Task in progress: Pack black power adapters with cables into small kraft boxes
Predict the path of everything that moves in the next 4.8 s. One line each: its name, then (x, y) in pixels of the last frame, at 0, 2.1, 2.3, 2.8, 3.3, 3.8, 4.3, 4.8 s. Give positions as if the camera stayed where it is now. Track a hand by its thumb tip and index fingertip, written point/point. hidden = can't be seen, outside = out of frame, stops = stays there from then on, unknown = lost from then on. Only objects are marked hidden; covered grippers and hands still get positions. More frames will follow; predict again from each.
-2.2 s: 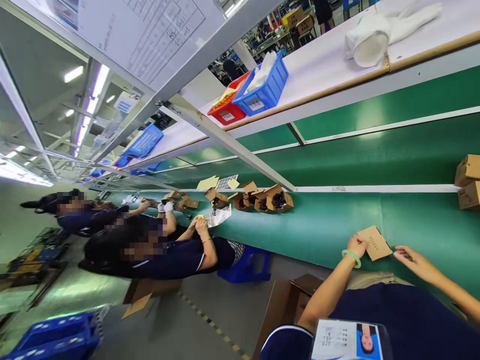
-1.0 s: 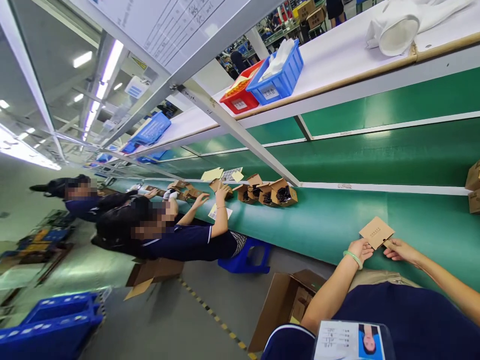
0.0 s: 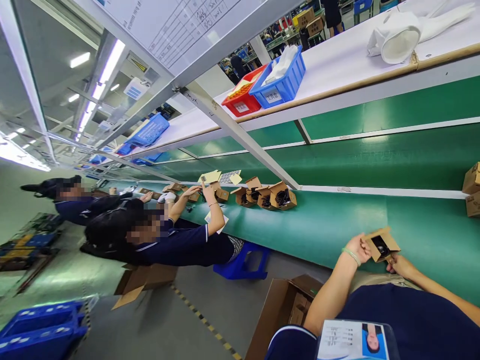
small kraft box: (381, 245) (368, 242) (369, 241) (374, 226) stops
silver adapter label: hidden hidden hidden hidden (383, 238) (386, 244) (387, 247) (389, 247)
right hand: (386, 260)/(386, 264) (379, 239)/(382, 242) (394, 240)/(396, 239) unknown

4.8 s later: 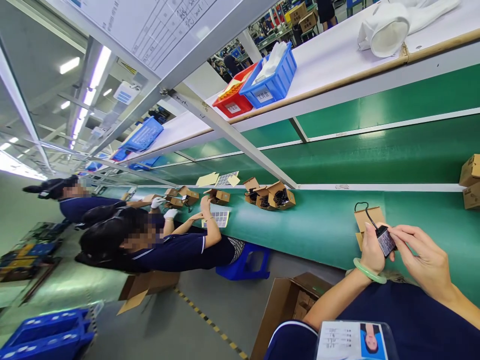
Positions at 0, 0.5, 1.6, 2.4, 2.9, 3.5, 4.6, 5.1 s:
black power adapter with cable: (385, 241) (379, 235) (390, 245) (383, 238) (382, 236) (381, 234) (375, 233) (375, 231)
left hand: (365, 223)/(391, 235) (366, 223)/(388, 234) (412, 268)/(396, 245) (395, 243)/(391, 237) (394, 243)/(389, 236) (384, 228)/(387, 234) (369, 220)/(381, 229) (376, 231)/(384, 235)
right hand: (397, 241)/(389, 233) (393, 247)/(388, 245) (394, 236)/(398, 248) (392, 235)/(392, 242) (391, 236)/(394, 245) (389, 229)/(388, 244) (377, 228)/(382, 247) (382, 233)/(381, 247)

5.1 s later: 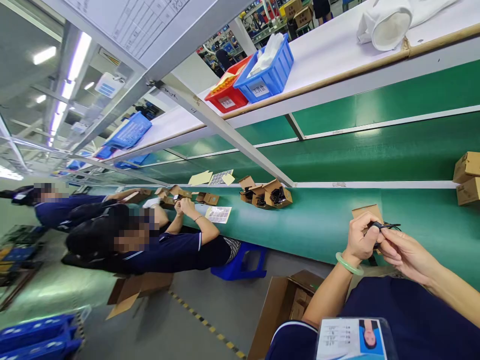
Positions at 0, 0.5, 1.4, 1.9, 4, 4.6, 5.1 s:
small kraft box: (367, 213) (367, 213) (367, 213) (367, 213) (367, 213) (377, 221) (372, 220)
black power adapter with cable: (374, 229) (363, 226) (360, 227) (367, 231) (376, 234) stops
silver adapter label: hidden (370, 241) (403, 211) (395, 209) (464, 180) hidden hidden
left hand: (377, 229)/(384, 233) (343, 203)/(359, 216) (342, 209)/(359, 221) (349, 210)/(366, 223) (390, 235)/(375, 229) (367, 258)/(374, 254) (373, 234)/(367, 228)
right hand: (381, 231)/(380, 245) (378, 251)/(379, 271) (409, 230)/(398, 214) (406, 228)/(397, 211) (466, 190)/(469, 181) unknown

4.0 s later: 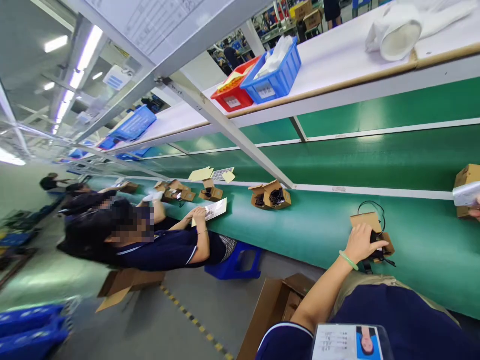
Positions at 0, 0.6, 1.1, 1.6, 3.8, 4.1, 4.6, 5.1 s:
small kraft box: hidden hidden hidden hidden outside outside outside (422, 245)
left hand: (389, 245)/(374, 238) (365, 268)/(372, 263) (372, 243)/(366, 236) unknown

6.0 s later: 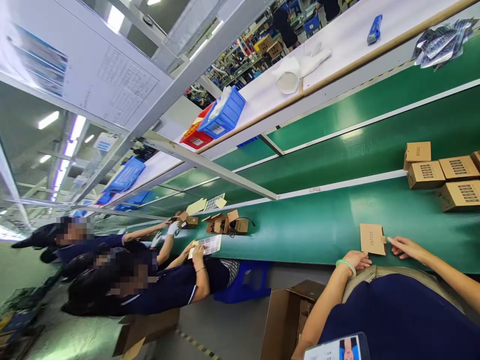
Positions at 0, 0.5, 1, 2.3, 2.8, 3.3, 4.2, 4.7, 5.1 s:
small kraft box: (372, 239) (366, 237) (370, 235) (354, 237) (355, 239) (351, 237) (352, 238) (329, 223) (329, 223)
black power adapter with cable: hidden hidden hidden (352, 241) (352, 241) (352, 240) (349, 243) (334, 233) (342, 236)
left hand: (370, 253)/(369, 261) (358, 245)/(362, 252) (378, 249)/(363, 225) unknown
right hand: (388, 241)/(394, 250) (374, 248)/(377, 251) (376, 248)/(376, 252) (362, 234)/(371, 244) (364, 236)/(369, 245) (362, 240)/(364, 242) (363, 238)/(363, 236) (342, 242)/(346, 241) (347, 231)/(352, 222)

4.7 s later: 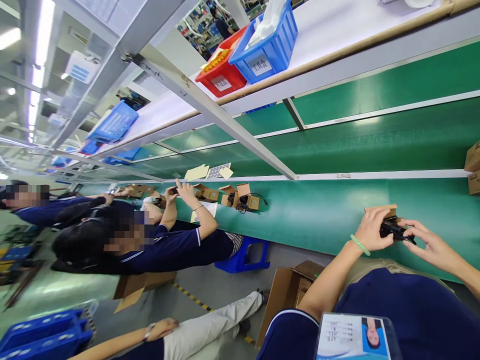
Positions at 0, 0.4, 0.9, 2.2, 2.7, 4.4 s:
black power adapter with cable: (393, 231) (392, 234) (387, 232) (380, 233) (378, 230) (394, 224)
left hand: (393, 236)/(391, 212) (390, 229)/(390, 230) (382, 226)/(383, 230) unknown
right hand: (404, 243)/(403, 241) (403, 229)/(403, 219) (392, 232)/(388, 228) (387, 227)/(382, 219) (391, 224)/(384, 221) (397, 220)/(394, 223)

